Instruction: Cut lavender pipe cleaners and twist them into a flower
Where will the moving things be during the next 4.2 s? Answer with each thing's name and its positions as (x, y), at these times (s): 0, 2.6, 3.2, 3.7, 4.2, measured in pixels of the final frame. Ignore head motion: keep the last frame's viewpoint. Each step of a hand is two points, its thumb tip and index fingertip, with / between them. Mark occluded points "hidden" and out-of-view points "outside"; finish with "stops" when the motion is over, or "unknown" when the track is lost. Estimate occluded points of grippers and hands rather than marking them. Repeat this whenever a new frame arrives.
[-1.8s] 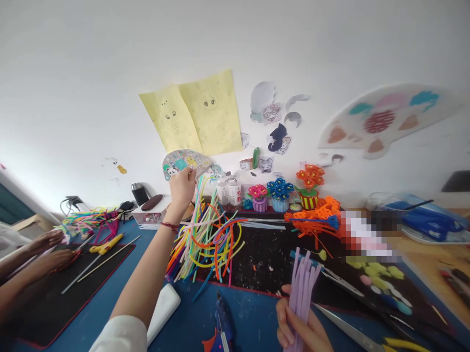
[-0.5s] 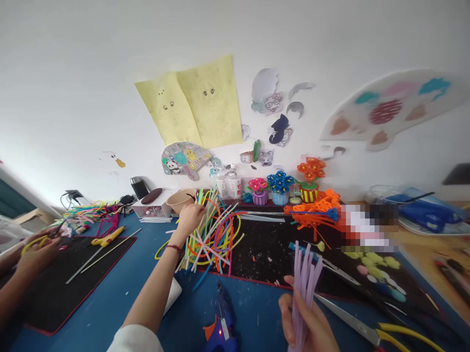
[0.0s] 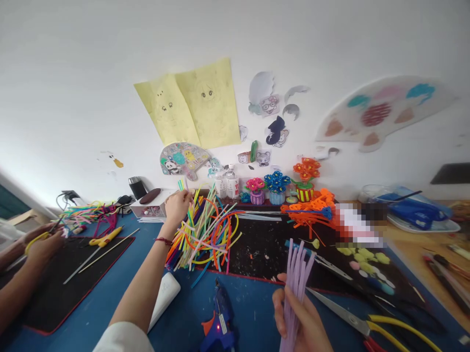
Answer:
bunch of lavender pipe cleaners: (295, 291) hidden hidden (308, 302) (303, 302)
single lavender pipe cleaner: hidden (180, 146) (241, 219) (293, 282) (289, 282)
left hand: (189, 194)/(190, 200) (182, 142)/(188, 155) (274, 273)/(276, 277) (214, 232)/(210, 233) (203, 229)/(202, 228)

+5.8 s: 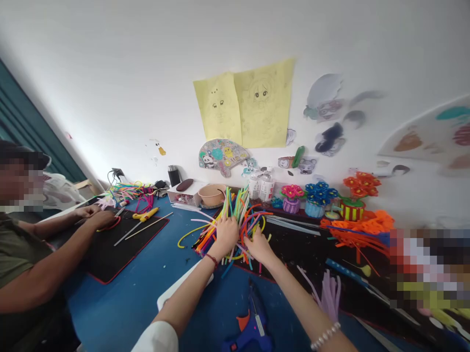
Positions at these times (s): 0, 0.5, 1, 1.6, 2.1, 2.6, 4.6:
bunch of multicolored pipe cleaners: (235, 227) (240, 227) (241, 226) (242, 230) (245, 229) (246, 231) (244, 235)
left hand: (234, 226)/(234, 225) (238, 224)/(241, 218) (239, 224)/(239, 228) (232, 219)/(233, 217) (242, 225)/(241, 227) (241, 222)/(241, 224) (259, 214)/(263, 211)
right hand: (248, 236)/(256, 227) (245, 225)/(253, 222) (246, 223)/(254, 219) (250, 225)/(256, 218) unknown

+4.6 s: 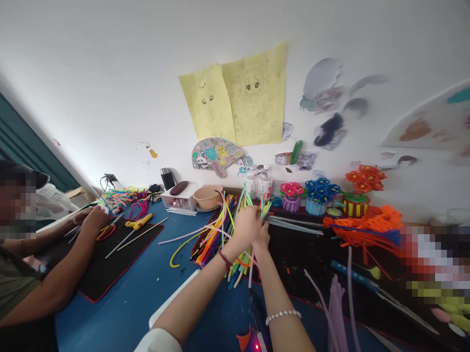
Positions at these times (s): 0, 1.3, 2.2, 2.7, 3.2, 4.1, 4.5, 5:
bunch of multicolored pipe cleaners: (243, 242) (248, 239) (244, 226) (248, 231) (252, 236) (249, 237) (250, 237) (253, 240)
single lavender pipe cleaner: hidden (237, 201) (309, 264) (347, 291) stops
left hand: (258, 218)/(262, 214) (244, 210)/(242, 212) (301, 187)/(302, 195) (274, 224)/(275, 223) (239, 217)/(237, 217) (234, 210)/(233, 216) (236, 212)/(239, 215) (250, 229)/(253, 230)

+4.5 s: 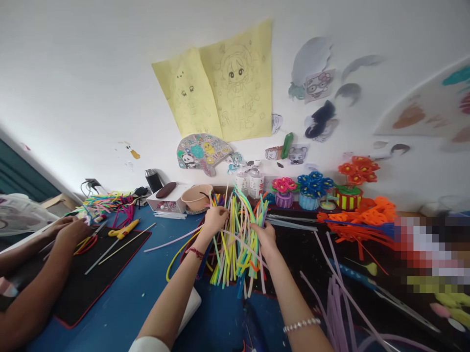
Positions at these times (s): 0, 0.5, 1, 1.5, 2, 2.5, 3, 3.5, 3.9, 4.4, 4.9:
bunch of multicolored pipe cleaners: (242, 240) (246, 243) (245, 242) (244, 241) (244, 240) (244, 240) (243, 237) (241, 235) (232, 240) stops
single lavender pipe cleaner: hidden hidden hidden hidden (212, 204) (213, 211) (291, 245) (365, 323) stops
left hand: (226, 214)/(230, 217) (242, 232)/(246, 233) (232, 229)/(241, 227) (228, 224)/(234, 225) (225, 217)/(225, 218) (229, 216)/(228, 218) (267, 200)/(269, 216) (249, 241)/(247, 246) (207, 229)/(206, 229) (218, 233)/(221, 233) (216, 260)/(225, 252)

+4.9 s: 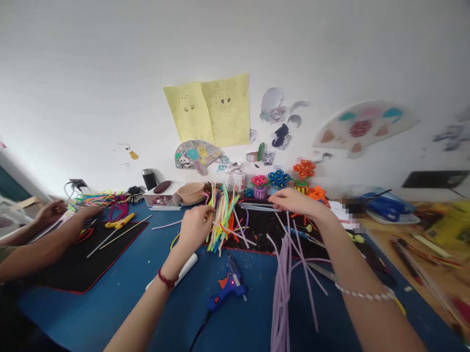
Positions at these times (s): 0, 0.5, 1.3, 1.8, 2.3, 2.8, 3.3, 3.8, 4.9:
bunch of lavender pipe cleaners: (282, 296) (280, 302) (272, 249) (296, 240) (302, 216) (295, 211) (303, 212) (304, 211) (337, 202)
left hand: (211, 217)/(216, 216) (293, 282)/(281, 271) (279, 241)/(276, 235) (291, 235)/(294, 251) (273, 206)/(276, 215) (289, 206)/(283, 213) (274, 203)/(276, 215) (275, 202)/(279, 214) (262, 193)/(258, 207)

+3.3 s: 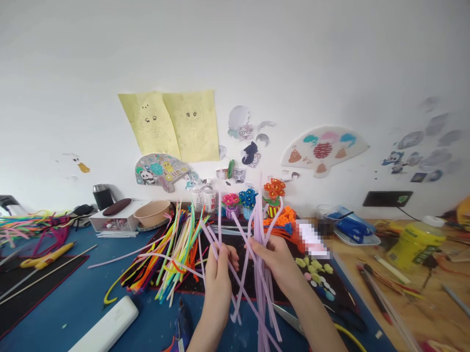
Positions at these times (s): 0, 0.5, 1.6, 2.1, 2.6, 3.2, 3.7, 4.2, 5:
bunch of lavender pipe cleaners: (259, 262) (261, 262) (295, 254) (269, 267) (265, 269) (250, 264) (226, 258) (248, 265) (246, 268)
left hand: (229, 246)/(234, 260) (230, 245)/(235, 260) (206, 241)/(204, 258) (260, 241)/(258, 249) (247, 236)/(245, 251) (265, 240)/(259, 256) (229, 230)/(236, 252) (272, 240)/(268, 263) (267, 237)/(262, 246)
right hand: (248, 240)/(249, 251) (252, 236)/(254, 247) (286, 225)/(288, 237) (254, 255)/(258, 265) (266, 242)/(255, 267) (268, 255)/(262, 272) (267, 241)/(265, 261) (268, 253)/(266, 285) (262, 251)/(260, 264)

